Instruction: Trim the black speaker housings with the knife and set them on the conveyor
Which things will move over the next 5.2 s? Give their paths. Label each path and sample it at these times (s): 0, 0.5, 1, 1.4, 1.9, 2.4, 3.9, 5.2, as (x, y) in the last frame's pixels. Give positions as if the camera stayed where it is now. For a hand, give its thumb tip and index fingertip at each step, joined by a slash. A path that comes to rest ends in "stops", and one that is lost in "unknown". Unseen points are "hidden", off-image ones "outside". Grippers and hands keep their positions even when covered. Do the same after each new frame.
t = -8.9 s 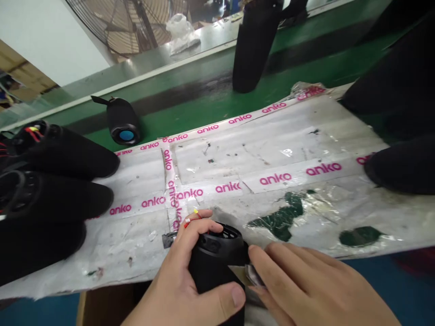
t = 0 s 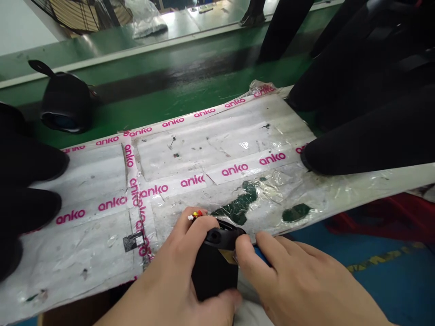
black speaker housing with wires: (216, 264) (224, 277) (214, 288) (231, 287) (236, 280) (238, 273) (244, 276) (256, 269)
blue utility knife: (257, 255) (257, 248) (306, 303) (294, 284) (285, 268) (282, 261) hidden (288, 248)
left hand: (219, 288)/(232, 246) (227, 274)/(233, 236) (217, 287)/(216, 220) (248, 311)/(236, 235) (255, 322)/(251, 237) (245, 300)/(250, 236) (250, 285)/(264, 237) (266, 278)/(275, 231)
right hand: (269, 259)/(239, 243) (283, 281)/(259, 277) (294, 289)/(270, 262) (279, 270)/(264, 251) (287, 263)/(262, 255) (301, 271)/(271, 257) unknown

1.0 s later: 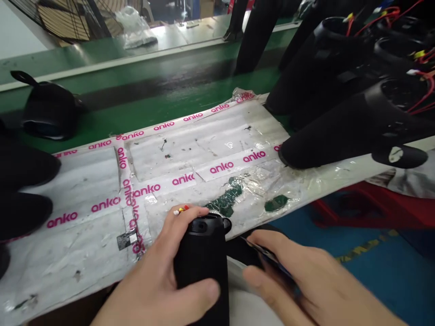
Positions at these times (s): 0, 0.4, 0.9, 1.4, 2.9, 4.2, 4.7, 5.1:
black speaker housing with wires: (203, 270) (217, 268) (222, 260) (224, 255) (228, 255) (239, 250) (237, 257) (221, 258)
blue utility knife: (273, 266) (270, 260) (263, 248) (262, 243) hidden (267, 231) (267, 244) (267, 256)
left hand: (206, 270)/(205, 211) (232, 286)/(222, 223) (239, 296)/(233, 221) (231, 280)/(232, 220) (234, 265)/(244, 220) (248, 259)/(255, 217) (249, 251)/(253, 227) (232, 244)/(231, 220)
right hand: (264, 256)/(248, 240) (258, 250)/(246, 235) (265, 243)/(245, 239) (278, 250)/(252, 240) unknown

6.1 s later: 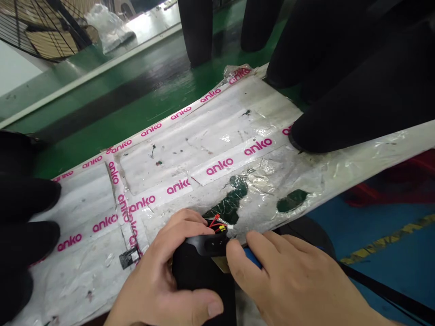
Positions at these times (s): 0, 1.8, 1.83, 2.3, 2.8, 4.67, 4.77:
black speaker housing with wires: (204, 276) (201, 266) (201, 265) (200, 273) (198, 282) (196, 267) (196, 266)
blue utility knife: (248, 259) (242, 251) (242, 250) (236, 243) hidden hidden hidden
left hand: (227, 317)/(218, 237) (219, 268)/(210, 249) (220, 269)/(210, 250) (215, 264)/(211, 247) (207, 265)/(198, 251) (215, 273)/(201, 262) (217, 271)/(205, 258)

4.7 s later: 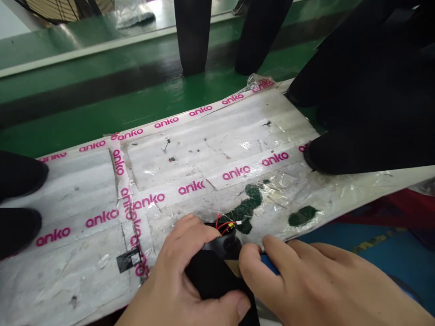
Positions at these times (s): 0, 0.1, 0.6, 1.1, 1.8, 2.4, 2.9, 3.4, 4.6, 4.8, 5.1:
black speaker housing with wires: (217, 279) (218, 278) (221, 284) (237, 290) outside outside (236, 321) (236, 317) (252, 322) (249, 319) (250, 314)
blue utility knife: hidden hidden hidden (289, 291) (344, 309) (308, 304) (280, 300) (274, 294) (315, 307) (324, 310) (277, 296)
left hand: (238, 286)/(226, 275) (241, 284)/(230, 270) (233, 278)/(225, 267) (243, 263)/(233, 225) (292, 307)/(262, 247) (289, 316)/(253, 266) outside/(253, 260) outside/(255, 260) (263, 296)/(241, 266) (263, 303)/(243, 267) (262, 307)/(250, 270)

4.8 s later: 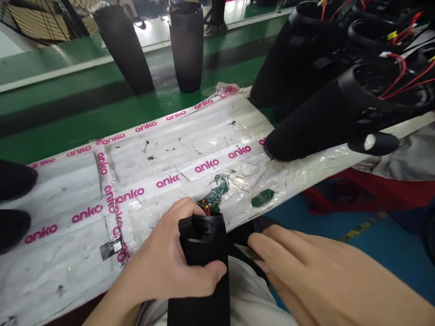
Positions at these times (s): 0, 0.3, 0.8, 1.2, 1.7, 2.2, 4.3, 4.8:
black speaker housing with wires: (200, 272) (203, 270) (205, 263) (211, 260) (217, 293) (207, 284) hidden hidden
blue utility knife: (258, 260) (227, 256) (225, 253) (230, 246) (244, 230) (294, 270) hidden hidden
black speaker housing with strap: (124, 50) (124, 50) (124, 50) (124, 50) (124, 50) (124, 50) (91, 72) (118, 186)
left hand: (214, 261)/(199, 236) (216, 267)/(205, 237) (219, 260)/(205, 241) (218, 257)/(211, 246) (225, 256)/(216, 242) (218, 254)/(206, 239) (76, 45)/(63, 38) (116, 172)/(43, 103)
right hand: (277, 261)/(246, 254) (254, 255)/(229, 254) (246, 253)/(230, 247) (256, 254)/(233, 247) (265, 264)/(240, 251) (271, 273)/(273, 271) unknown

